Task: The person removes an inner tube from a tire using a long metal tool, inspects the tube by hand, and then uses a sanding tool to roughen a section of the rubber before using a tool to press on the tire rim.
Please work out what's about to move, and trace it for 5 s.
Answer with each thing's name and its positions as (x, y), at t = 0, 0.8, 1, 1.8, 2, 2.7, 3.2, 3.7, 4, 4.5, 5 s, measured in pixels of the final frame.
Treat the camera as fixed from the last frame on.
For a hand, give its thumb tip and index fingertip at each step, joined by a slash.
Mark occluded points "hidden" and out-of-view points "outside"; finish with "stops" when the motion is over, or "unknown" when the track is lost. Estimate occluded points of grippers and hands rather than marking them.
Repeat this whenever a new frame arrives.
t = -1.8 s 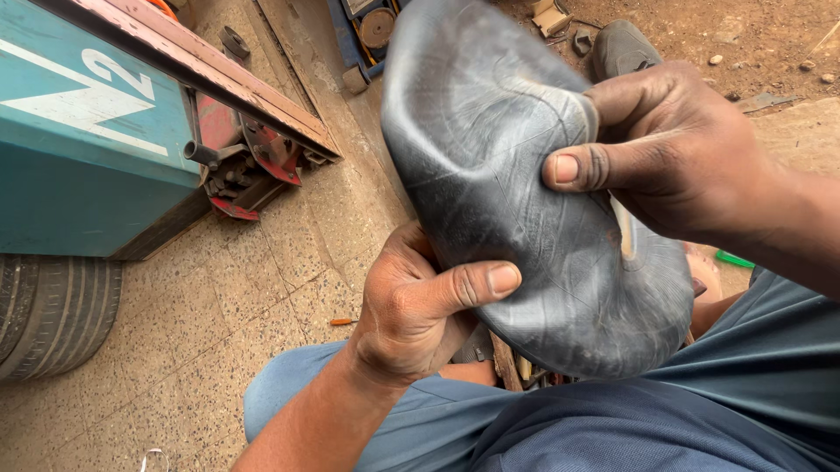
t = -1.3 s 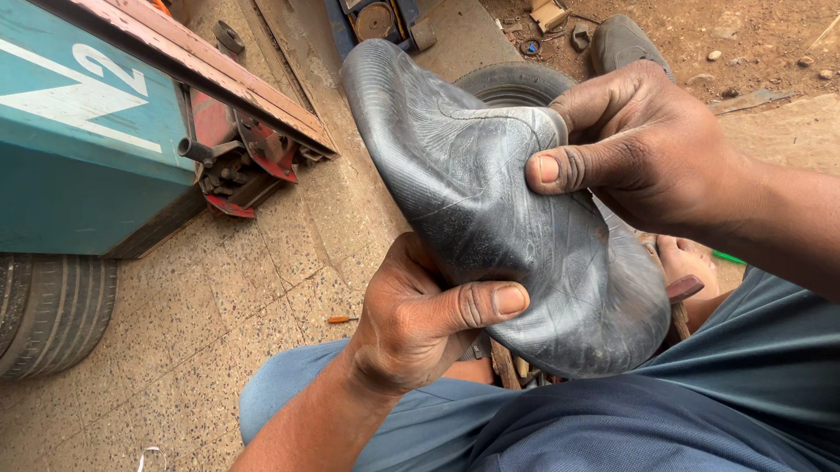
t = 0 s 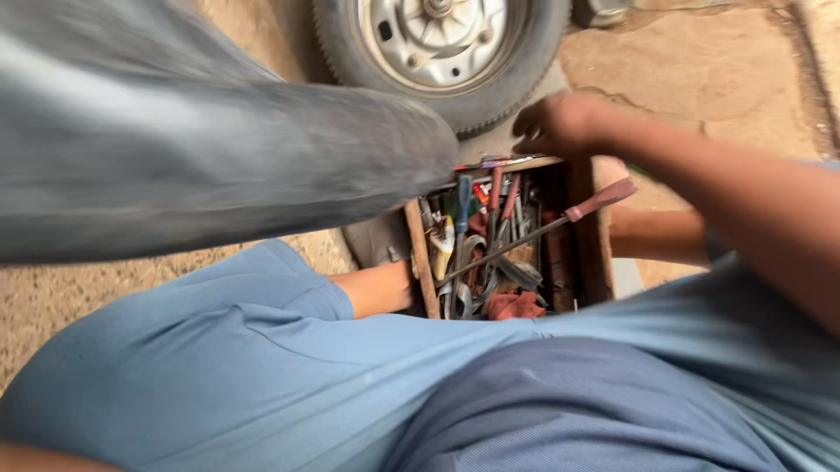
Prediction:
black rubber inner tube: hidden hidden (279, 225) (303, 291) (328, 269) (285, 305) (297, 298) (290, 295) (323, 268) (338, 240) (347, 262)
wooden stick wrapped in red sandpaper: hidden hidden hidden (795, 159) (620, 258) (421, 243) (284, 187) (272, 188) (484, 311) stops
right hand: (520, 153)/(520, 134) (579, 292)/(579, 288) (575, 268)/(563, 252) (704, 273)/(682, 244) (622, 349)/(584, 276) (506, 358)/(479, 267) (431, 299)/(405, 185) (439, 321)/(404, 207) (519, 373)/(504, 262) (509, 368)/(489, 258) (515, 370)/(486, 268)

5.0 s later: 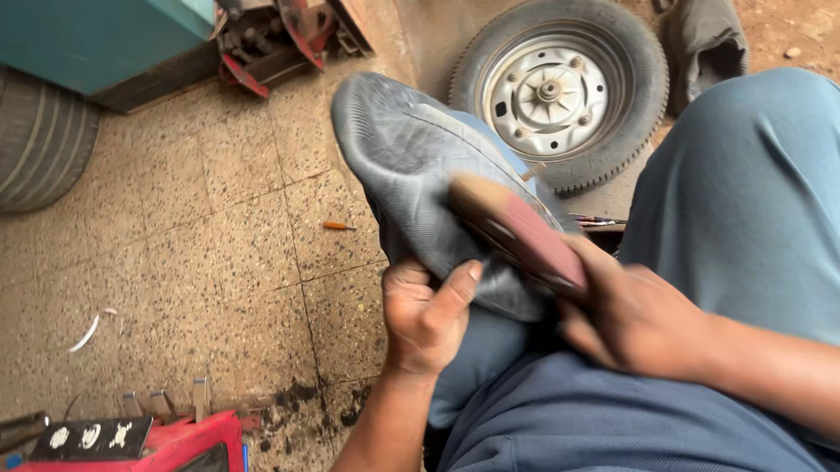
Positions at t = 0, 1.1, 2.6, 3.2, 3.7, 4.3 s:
black rubber inner tube: (440, 190) (418, 207) (424, 206) (447, 203) (442, 208) (458, 209)
wooden stick wrapped in red sandpaper: (532, 243) (435, 153) (420, 114) (470, 89) (460, 107) (640, 139)
left hand: (469, 274)/(471, 250) (466, 270)/(477, 248) (467, 276)/(480, 242) (465, 277)/(476, 238) (457, 281)/(463, 243) (456, 284)/(459, 246)
right hand: (555, 302)/(539, 205) (502, 253)/(511, 162) (499, 226)/(503, 141) (528, 210)/(527, 127) (524, 227)/(524, 146) (566, 248)/(575, 155)

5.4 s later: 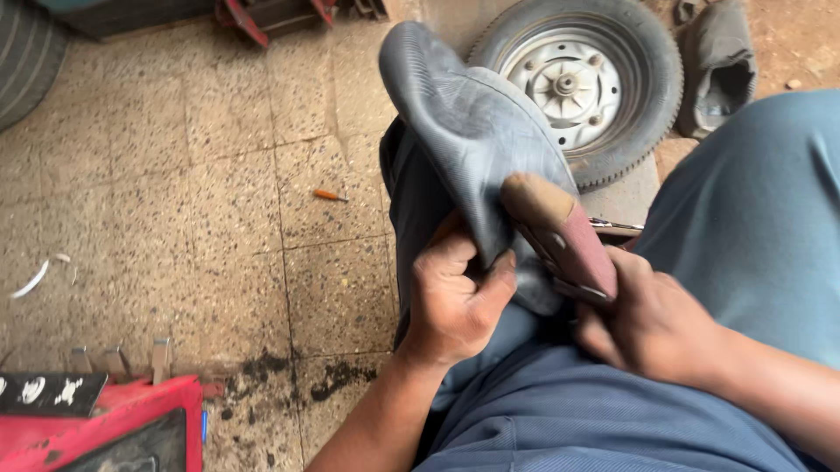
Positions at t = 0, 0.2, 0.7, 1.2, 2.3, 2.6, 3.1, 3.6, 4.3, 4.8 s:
black rubber inner tube: (479, 157) (460, 181) (480, 179) (473, 185) (491, 183) (491, 184) (481, 178) (481, 183) (481, 179) (493, 171)
wooden stick wrapped in red sandpaper: (571, 252) (476, 106) (507, 87) (545, 196) (610, 226) (611, 224) (591, 237) (598, 226) (607, 234) (606, 221)
left hand: (506, 257)/(509, 239) (499, 254)/(507, 231) (507, 254)/(517, 232) (496, 253)/(498, 219) (492, 250)/(492, 209) (493, 251)/(492, 212) (492, 253)/(492, 215) (489, 254)/(490, 213) (488, 253)/(487, 211) (493, 253)/(459, 190)
right hand: (571, 284)/(586, 214) (533, 225)/(554, 142) (554, 201)/(555, 122) (579, 309)/(581, 192) (671, 264)/(592, 247) (662, 272)/(605, 255) (635, 295)/(583, 244) (652, 240)/(590, 283) (687, 235)/(598, 280) (664, 236)/(606, 275)

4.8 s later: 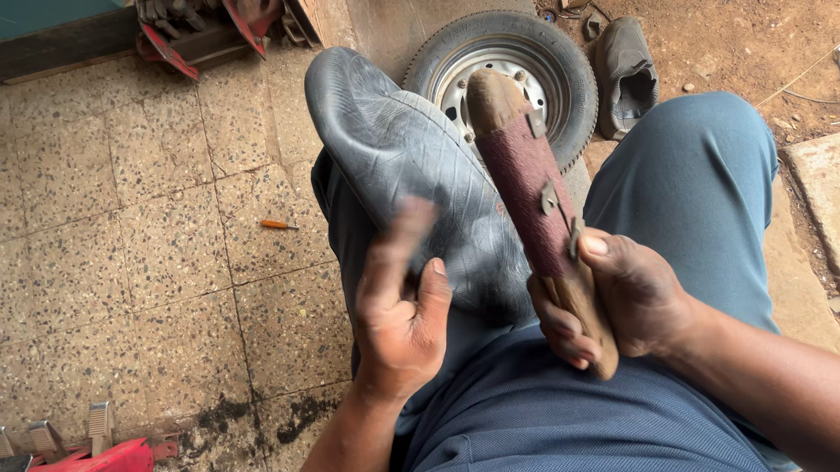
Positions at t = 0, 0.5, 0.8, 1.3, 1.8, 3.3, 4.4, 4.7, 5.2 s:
black rubber inner tube: (427, 177) (314, 127) stops
wooden stick wrapped in red sandpaper: (541, 220) (584, 155) (493, 149) (404, 164) (313, 224) (420, 60) (516, 72) (515, 77) (513, 84)
metal snips with red handles: hidden hidden hidden hidden hidden (513, 130) (529, 89) (530, 88) (533, 72)
left hand: (434, 263)/(392, 201) (347, 261)/(325, 186) (536, 262)/(511, 246) (433, 213)/(439, 205) (364, 283)/(358, 244) (431, 18)/(436, 30) (515, 122)/(493, 110) (513, 120)/(496, 110) (508, 118)/(490, 106)
right hand: (595, 233)/(546, 274) (634, 192)/(572, 223) (603, 199)/(531, 203) outside outside (522, 181)/(517, 183) (540, 128)/(548, 102) (542, 128)/(549, 104) (537, 108)/(549, 87)

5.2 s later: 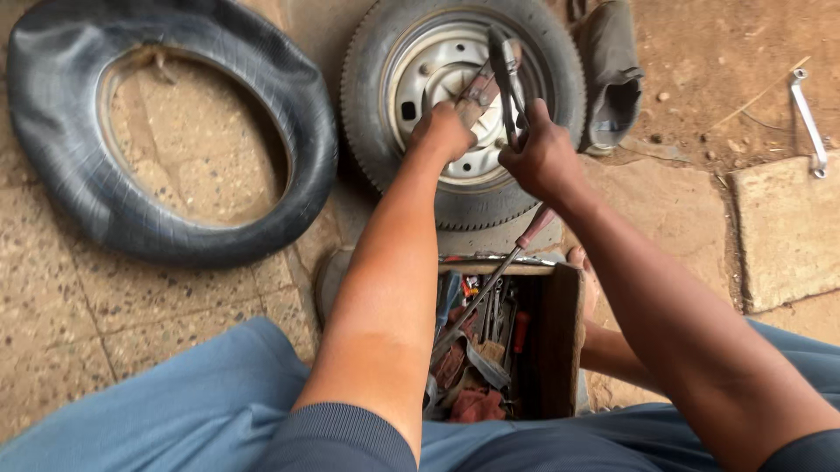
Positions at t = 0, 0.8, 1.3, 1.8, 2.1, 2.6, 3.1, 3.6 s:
wooden stick wrapped in red sandpaper: (483, 89) (488, 73) (490, 77) (477, 106) (477, 103) (477, 99) (477, 101) (468, 101)
metal snips with red handles: (511, 92) (502, 94) (499, 103) (523, 82) (516, 83) (530, 77) (514, 78) (507, 88)
left hand: (469, 133)/(450, 108) (462, 131)/(452, 112) (462, 133)/(452, 117) (452, 149)/(437, 127) (450, 149)/(442, 125) (445, 143)/(438, 124) stops
right hand: (507, 139)/(526, 116) (526, 148)/(528, 125) (525, 152)/(528, 126) (533, 123)/(546, 109) (530, 115)/(540, 102) (532, 140)/(537, 107) (532, 118)/(535, 100) (522, 142)/(533, 105)

